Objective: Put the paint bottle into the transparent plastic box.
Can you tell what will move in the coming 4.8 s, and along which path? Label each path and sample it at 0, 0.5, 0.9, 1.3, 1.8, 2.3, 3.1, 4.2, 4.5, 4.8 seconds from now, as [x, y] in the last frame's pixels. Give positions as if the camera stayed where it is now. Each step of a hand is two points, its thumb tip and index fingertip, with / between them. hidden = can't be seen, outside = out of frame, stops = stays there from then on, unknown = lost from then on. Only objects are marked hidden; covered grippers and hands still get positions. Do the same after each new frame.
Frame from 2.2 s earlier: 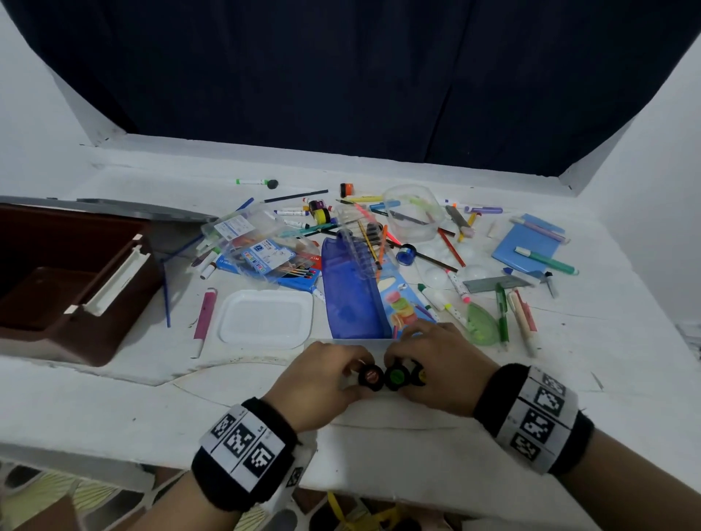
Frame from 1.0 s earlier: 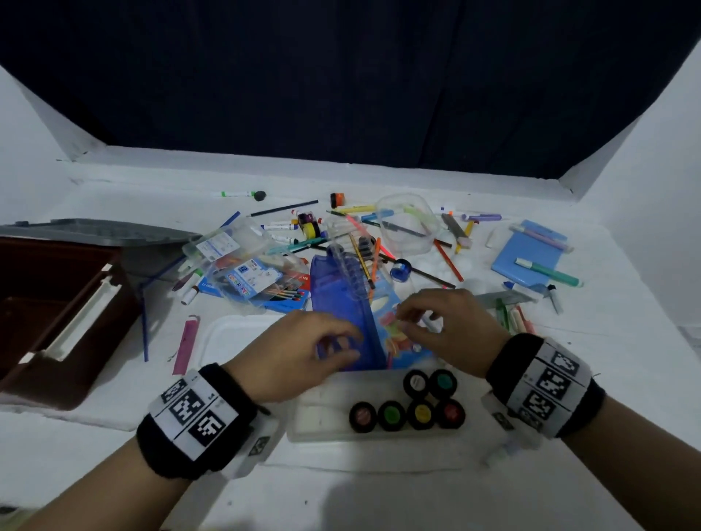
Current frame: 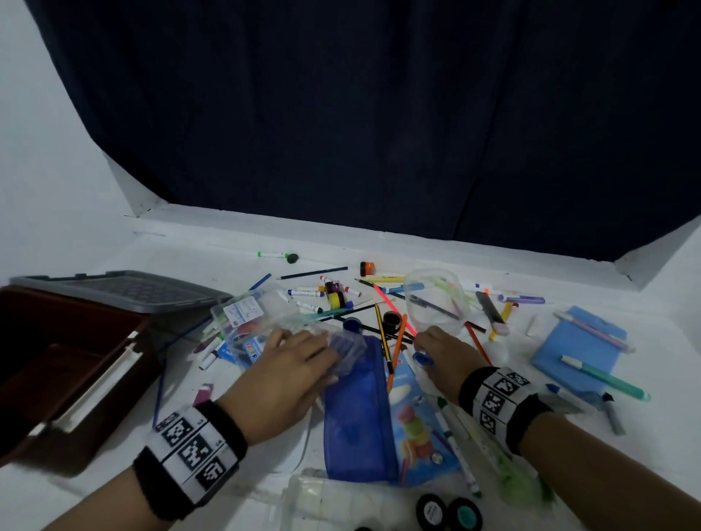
blue paint bottle: [423, 357] [426, 352] [481, 378] [484, 379] [412, 466] [408, 504] [401, 510] stops
dark blue paint bottle: [352, 325] [352, 325] [356, 313] [359, 302] [358, 460] [365, 502] [364, 499] [367, 509] stops
clear ribbed pencil tray: [329, 346] [306, 364] [291, 358] stops
left hand: [331, 380]/[336, 368] [338, 370]/[340, 357] [362, 333]/[361, 324] [366, 309]/[371, 290] [365, 481]/[357, 450] outside/[379, 480] outside/[378, 480] [366, 510]/[365, 494] [372, 479]/[360, 474] [336, 329]/[334, 324]
right hand: [427, 359]/[417, 350] [426, 358]/[420, 339] [474, 384]/[479, 364] [464, 382]/[472, 378] [394, 496]/[387, 462] [392, 528]/[395, 494] [386, 529]/[386, 492] [388, 527]/[392, 492] [374, 463]/[379, 443] [387, 348]/[388, 338]

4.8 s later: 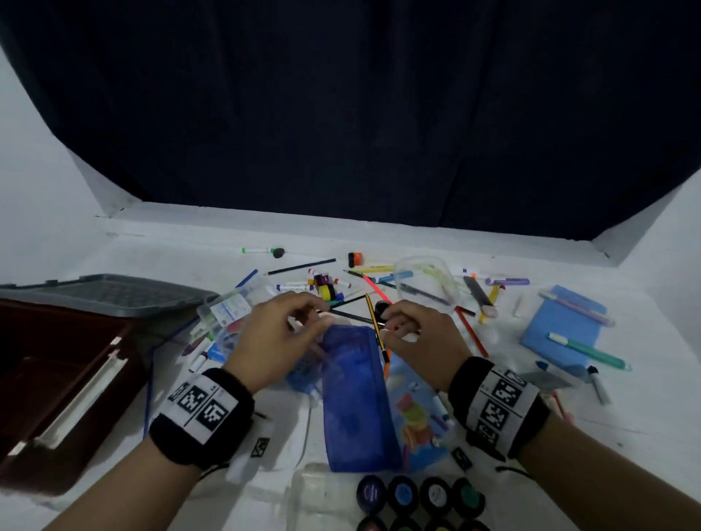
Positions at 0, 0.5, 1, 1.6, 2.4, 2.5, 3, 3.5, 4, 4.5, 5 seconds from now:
lemon yellow paint bottle: [326, 291] [328, 289] [330, 293] [321, 310] [297, 520] [303, 523] outside outside outside stops
black paint bottle: [381, 311] [382, 306] [383, 300] [396, 324] [339, 521] outside outside stops
left hand: [332, 320]/[329, 314] [331, 289]/[338, 276] [336, 292]/[332, 288] [329, 324]/[336, 300] outside/[310, 513] outside/[312, 518] outside/[324, 508] outside/[318, 499] [315, 380]/[312, 377] [332, 276]/[329, 265] [329, 280]/[327, 272]
right hand: [383, 335]/[383, 325] [380, 303]/[376, 295] [379, 304]/[383, 293] [403, 330]/[417, 321] outside/[325, 517] outside outside/[330, 530] outside/[334, 529] [364, 353]/[362, 351] [357, 256]/[352, 248] [351, 257]/[349, 252]

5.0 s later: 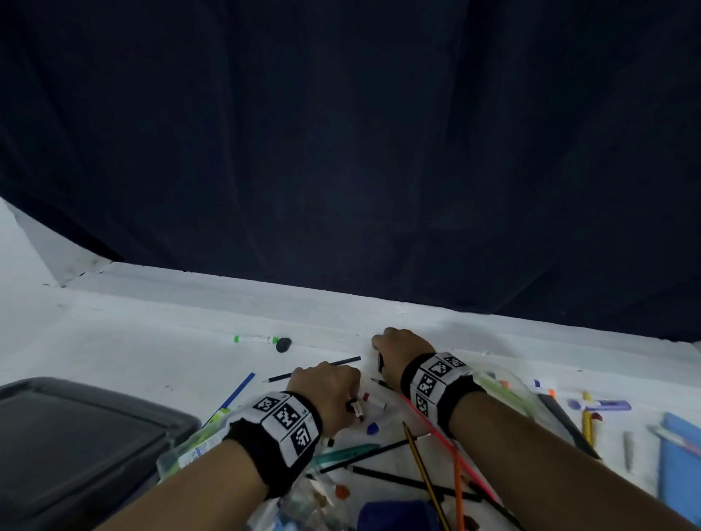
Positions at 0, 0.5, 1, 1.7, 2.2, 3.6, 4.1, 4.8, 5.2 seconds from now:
purple paint bottle: [355, 407] [326, 365] outside outside outside outside outside outside outside
orange paint bottle: [381, 361] [384, 365] outside outside outside outside outside outside outside
left hand: [359, 409]/[355, 392] [340, 377]/[347, 360] outside outside outside unknown
right hand: [386, 364]/[381, 353] [392, 370]/[382, 360] outside outside outside unknown

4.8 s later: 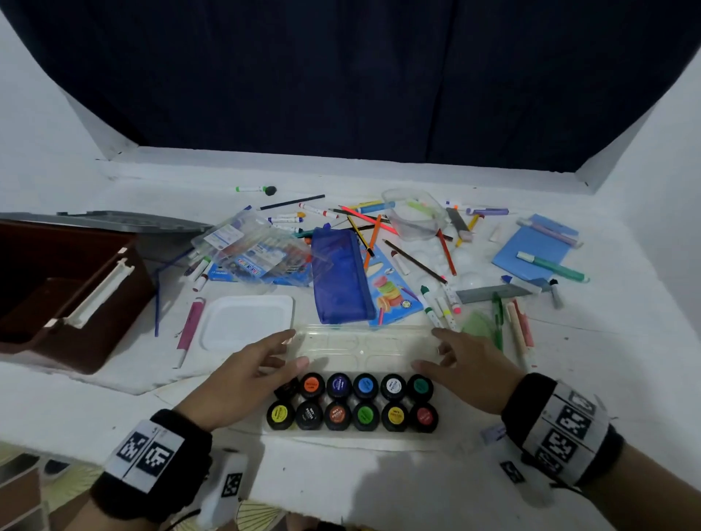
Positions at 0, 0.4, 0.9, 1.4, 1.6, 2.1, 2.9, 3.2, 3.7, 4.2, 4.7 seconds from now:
brown paint bottle: [337, 415] [337, 415] [337, 415] [337, 415] [337, 415] [342, 400] [341, 372] [341, 372] [341, 372] [341, 372] [331, 369]
green paint bottle: [366, 416] [366, 416] [366, 416] [366, 416] [366, 416] [370, 394] [367, 374] [367, 374] [367, 374] [367, 374] [362, 373]
blue paint bottle: [366, 386] [366, 386] [366, 386] [366, 386] [366, 386] [366, 369] [368, 349] [368, 349] [368, 349] [368, 349] [363, 343]
dark blue paint bottle: [338, 385] [338, 385] [338, 385] [338, 385] [338, 385] [339, 372] [343, 348] [343, 348] [343, 348] [343, 348] [336, 340]
lemon yellow paint bottle: [280, 415] [280, 415] [280, 415] [280, 415] [280, 415] [287, 409] [290, 370] [290, 370] [290, 370] [290, 370] [275, 366]
black paint bottle: [309, 415] [309, 415] [309, 415] [309, 415] [309, 415] [315, 405] [316, 370] [316, 370] [316, 370] [316, 370] [303, 368]
purple paint bottle: [286, 388] [286, 388] [286, 388] [286, 388] [286, 388] [285, 382] [294, 346] [294, 346] [294, 346] [294, 346] [282, 337]
orange paint bottle: [312, 385] [312, 385] [312, 385] [312, 385] [312, 385] [312, 377] [319, 347] [319, 347] [319, 347] [319, 347] [309, 339]
transparent plastic paint box: [353, 394] [352, 387] [349, 398] [347, 405] [347, 405] [351, 389] [353, 364] [354, 364] [355, 363] [351, 367] [340, 360]
left hand: [305, 366]/[302, 331] [287, 347]/[286, 317] [270, 404]/[277, 383] [273, 417]/[270, 396] [274, 414]/[265, 386] [283, 414]/[272, 402] [288, 368]/[278, 355] [286, 368]/[271, 363] [284, 368]/[272, 365] [283, 370]/[277, 365] [257, 371]/[260, 348]
right hand: [411, 360]/[430, 327] [424, 352]/[434, 318] [429, 417]/[432, 396] [410, 438]/[405, 360] [414, 442]/[403, 364] [421, 409]/[405, 339] [417, 376]/[441, 362] [416, 379]/[438, 364] [418, 369]/[448, 385] [380, 405]/[372, 328] [382, 400]/[370, 328]

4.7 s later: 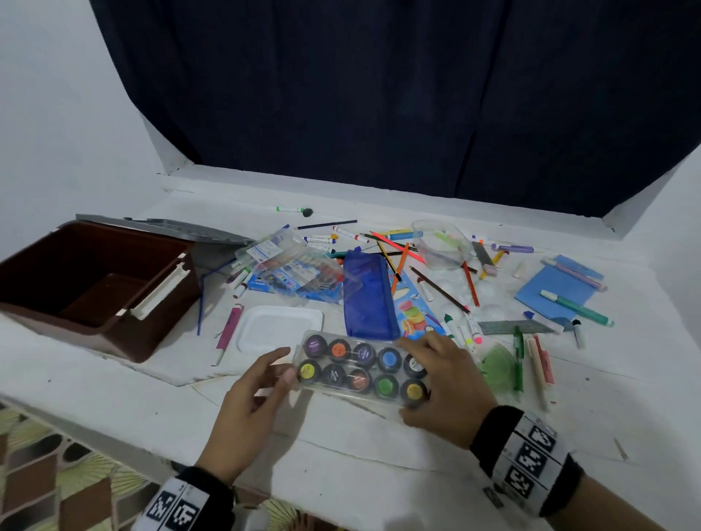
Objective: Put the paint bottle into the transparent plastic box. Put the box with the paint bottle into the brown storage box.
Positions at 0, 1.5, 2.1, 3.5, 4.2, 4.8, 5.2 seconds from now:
brown paint bottle: [358, 380] [84, 278] [111, 289] stops
green paint bottle: [386, 386] [96, 276] [121, 291] [128, 295] stops
blue paint bottle: [389, 359] [111, 259] [135, 277] [143, 281] stops
dark blue paint bottle: [364, 354] [97, 261] [121, 275] [128, 278] stops
lemon yellow paint bottle: [308, 371] [55, 279] hidden [82, 284] stops
black paint bottle: [333, 376] [67, 277] [91, 285] [97, 288] stops
purple paint bottle: [315, 346] [70, 263] hidden [99, 271] stops
orange paint bottle: [340, 350] [86, 263] [108, 273] [114, 275] stops
transparent plastic paint box: [370, 370] [96, 270] [118, 283] stops
clear ribbed pencil tray: [318, 273] [318, 273] [318, 273] [316, 269] [327, 271] [356, 279] [364, 298]
clear marker case with labels: [280, 262] [280, 262] [280, 262] [280, 262] [288, 260] [311, 234] [311, 234]
left hand: [291, 374]/[295, 354] [13, 250]/[38, 239] [25, 259]/[47, 242] [154, 294]/[172, 284] [286, 284]/[287, 283] [311, 298]/[324, 268] [309, 293]/[329, 263]
right hand: [402, 414]/[395, 346] [89, 289]/[122, 245] [131, 305]/[139, 266] [308, 297]/[316, 259] [321, 300]/[336, 281] [347, 314]/[370, 283] [363, 354]/[391, 292]

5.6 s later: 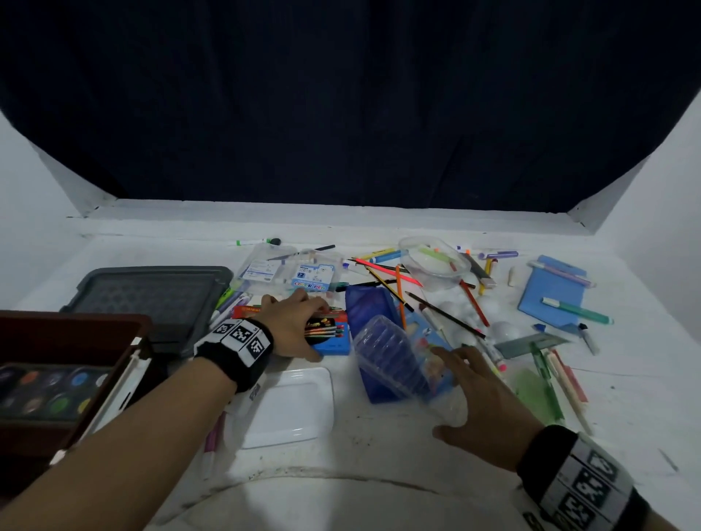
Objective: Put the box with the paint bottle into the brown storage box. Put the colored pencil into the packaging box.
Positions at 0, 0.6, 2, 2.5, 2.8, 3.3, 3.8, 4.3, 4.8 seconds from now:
clear ribbed pencil tray: [400, 365] [430, 370] [357, 464] [350, 439] [351, 442] stops
red and blue colored pencil box: [298, 330] [276, 373] [240, 453] [232, 455] [232, 455] [246, 461] stops
white marker: hidden hidden [230, 333] [230, 333] [230, 333] [230, 333] [230, 333] [249, 340] [249, 316]
small yellow-capped marker: hidden hidden [278, 300] [278, 300] [278, 300] [278, 300] [278, 300] [282, 292] [288, 281]
left hand: [324, 357]/[329, 309] [321, 415]/[331, 331] [263, 496]/[284, 412] [265, 495]/[282, 415] [269, 490]/[279, 407] [254, 379]/[258, 358] [234, 342]/[232, 319] [240, 341]/[240, 322] [233, 327]/[253, 295]
right hand: [425, 432]/[428, 342] [475, 454]/[457, 394] [386, 497]/[353, 425] [356, 478]/[344, 407] [356, 493]/[343, 414] [341, 406]/[338, 384] [296, 304]/[291, 302] [286, 298]/[279, 297] [291, 283]/[287, 283]

